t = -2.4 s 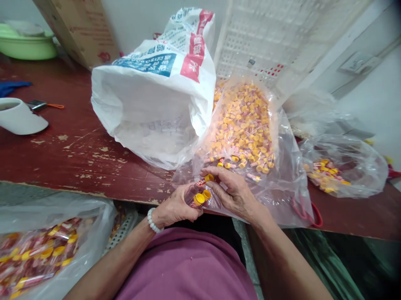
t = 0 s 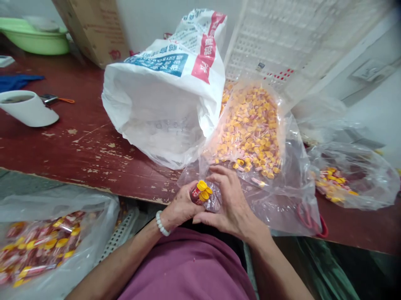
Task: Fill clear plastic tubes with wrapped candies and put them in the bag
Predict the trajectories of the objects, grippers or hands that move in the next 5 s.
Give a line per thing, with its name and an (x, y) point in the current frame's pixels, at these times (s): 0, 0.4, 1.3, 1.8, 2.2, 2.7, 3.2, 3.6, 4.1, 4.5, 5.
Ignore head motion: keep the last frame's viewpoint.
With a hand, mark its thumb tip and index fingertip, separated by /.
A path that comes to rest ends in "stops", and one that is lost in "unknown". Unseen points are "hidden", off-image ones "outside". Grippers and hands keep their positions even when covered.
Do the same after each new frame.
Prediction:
bunch of clear plastic tubes: (203, 194) (198, 197) (188, 198) (58, 225) (17, 238) hidden hidden hidden hidden hidden hidden
bunch of clear plastic tubes: hidden hidden hidden hidden hidden hidden hidden (157, 124) (168, 155) (175, 167) (178, 165)
left hand: (208, 210)/(208, 192) (204, 214)/(208, 198) (197, 212)/(196, 203) (78, 221)/(76, 218) (23, 227)/(24, 232) (132, 145)/(139, 141) (177, 133)/(177, 130) (160, 131)/(161, 126) (174, 152)/(177, 151) (180, 161)/(184, 156) (181, 172)/(187, 163)
right hand: (198, 211)/(206, 179) (191, 215)/(196, 191) (187, 215)/(190, 186) (165, 218)/(166, 187) (169, 208)/(165, 194) (180, 166)/(173, 161) (184, 145)/(182, 136) (184, 142)/(180, 134) unknown

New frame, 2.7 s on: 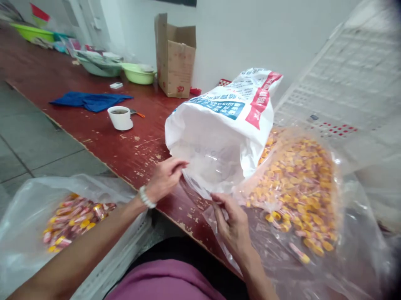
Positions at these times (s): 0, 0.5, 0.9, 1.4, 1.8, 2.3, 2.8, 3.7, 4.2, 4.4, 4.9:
bunch of clear plastic tubes: hidden hidden (201, 150) (209, 184) (214, 199) (216, 197) (220, 211) (224, 218) (228, 222) (229, 227) (236, 240)
red wrapped candy with yellow cap: (300, 254) (300, 254) (300, 254) (300, 254) (300, 254) (300, 254) (300, 254) (300, 254) (307, 253) (310, 253) (267, 249)
left hand: (182, 165)/(188, 163) (214, 160)/(214, 157) (202, 155)/(204, 151) (216, 184)/(217, 183) (220, 195)/(224, 190) (218, 206)/(225, 198) (228, 216)/(234, 207) (228, 216)/(232, 211) (236, 229)/(239, 219) (240, 236)/(242, 224) (246, 253)/(246, 238)
right hand: (218, 200)/(212, 192) (218, 174)/(218, 165) (220, 171)/(218, 162) unknown

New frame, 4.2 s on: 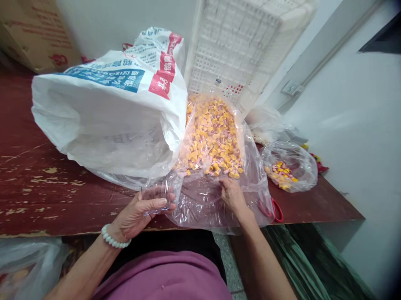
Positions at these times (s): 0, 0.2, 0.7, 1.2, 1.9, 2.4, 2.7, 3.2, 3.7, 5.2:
bunch of clear plastic tubes: (159, 200) (162, 203) (173, 209) (178, 213) (167, 205) (168, 207) (171, 207) (176, 210) (160, 202) (162, 209)
red wrapped candy with yellow cap: (230, 183) (232, 182) (197, 199) (183, 209) (174, 199) (174, 201) (178, 203) (181, 206) (166, 198) hidden
red wrapped candy with yellow cap: hidden hidden hidden hidden hidden hidden (209, 188) (176, 206) (157, 200) hidden
left hand: (167, 201)/(171, 190) (172, 205)/(176, 193) (182, 214)/(183, 202) (184, 223)/(184, 212) (177, 209)/(175, 199) (177, 211)/(175, 200) (177, 213)/(179, 202) (181, 216)/(183, 206) (170, 208)/(167, 202) (169, 219)/(171, 216)
right hand: (224, 186)/(217, 182) (233, 187)/(229, 181) (204, 201)/(204, 190) (176, 237)/(185, 204) (215, 177)/(215, 168) (212, 176)/(206, 168) (214, 189)/(207, 185) (195, 204)/(183, 198) (192, 184)/(185, 179) (157, 222)/(156, 204)

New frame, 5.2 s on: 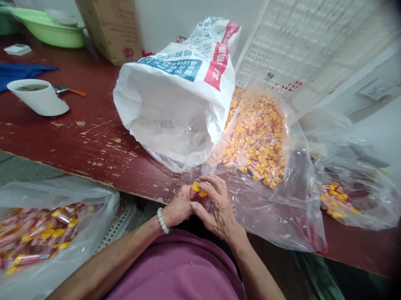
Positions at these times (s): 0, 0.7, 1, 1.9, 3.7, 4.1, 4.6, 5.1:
bunch of clear plastic tubes: (199, 193) (191, 190) (191, 190) (188, 193) hidden hidden hidden hidden
left hand: (203, 204)/(205, 202) (196, 207)/(199, 202) stops
right hand: (194, 203)/(196, 187) (186, 207)/(190, 178) (184, 209)/(190, 180) (179, 214)/(191, 175) (182, 188)/(178, 176) (186, 127)/(182, 122) (188, 132)/(184, 124) (175, 141)/(174, 136)

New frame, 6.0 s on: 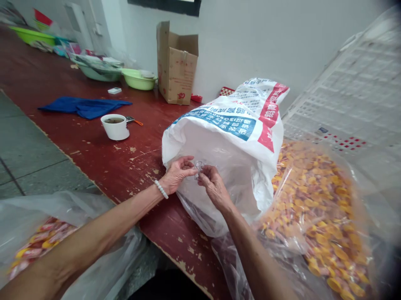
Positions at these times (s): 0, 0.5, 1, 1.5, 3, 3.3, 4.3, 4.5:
bunch of clear plastic tubes: (195, 168) (187, 178) (167, 182) (171, 179) (149, 189) (151, 189) (206, 223) (232, 260)
left hand: (198, 172)/(195, 160) (192, 172)/(193, 168) (174, 173)/(178, 167) (178, 186)/(180, 171) (164, 189)/(166, 179) (168, 189)/(168, 180) (226, 242)/(217, 216) (257, 297)/(246, 259)
right hand: (202, 172)/(201, 169) (185, 181)/(187, 173) (197, 178)/(195, 171) (194, 178)/(197, 172) (187, 179)/(189, 167) (184, 174)/(187, 171) (261, 263)/(255, 252) (317, 284)/(303, 272)

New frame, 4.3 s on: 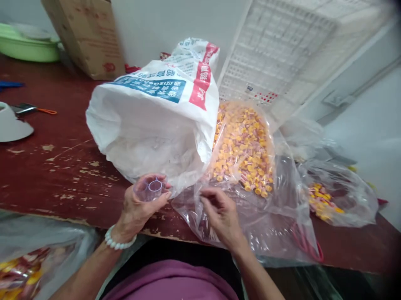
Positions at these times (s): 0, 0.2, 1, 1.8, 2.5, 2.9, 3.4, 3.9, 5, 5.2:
bunch of clear plastic tubes: (150, 188) (178, 205) (203, 187) (201, 219) (212, 225) (205, 220) (207, 216) (206, 217) (211, 222) (203, 216)
red wrapped candy with yellow cap: hidden hidden hidden (233, 205) (214, 221) (213, 219) (213, 215) (213, 217) (209, 218) (209, 213)
red wrapped candy with yellow cap: hidden hidden hidden hidden hidden hidden hidden (235, 197) (206, 217) (203, 213)
left hand: (172, 195)/(163, 180) (197, 219)/(190, 200) (216, 194)/(211, 184) (209, 231)/(212, 217) (222, 240)/(219, 225) (219, 237)/(213, 222) (219, 232)/(214, 216) (216, 231)/(213, 217) (213, 232)/(210, 221) (213, 230)/(209, 216)
right hand: (204, 198)/(200, 193) (246, 195)/(239, 193) (252, 187)/(248, 179) (236, 208)/(236, 204) (207, 240)/(212, 217) (242, 198)/(243, 195) (231, 199)/(229, 194) (232, 194)/(230, 190) (206, 236)/(211, 213) (226, 201)/(228, 192)

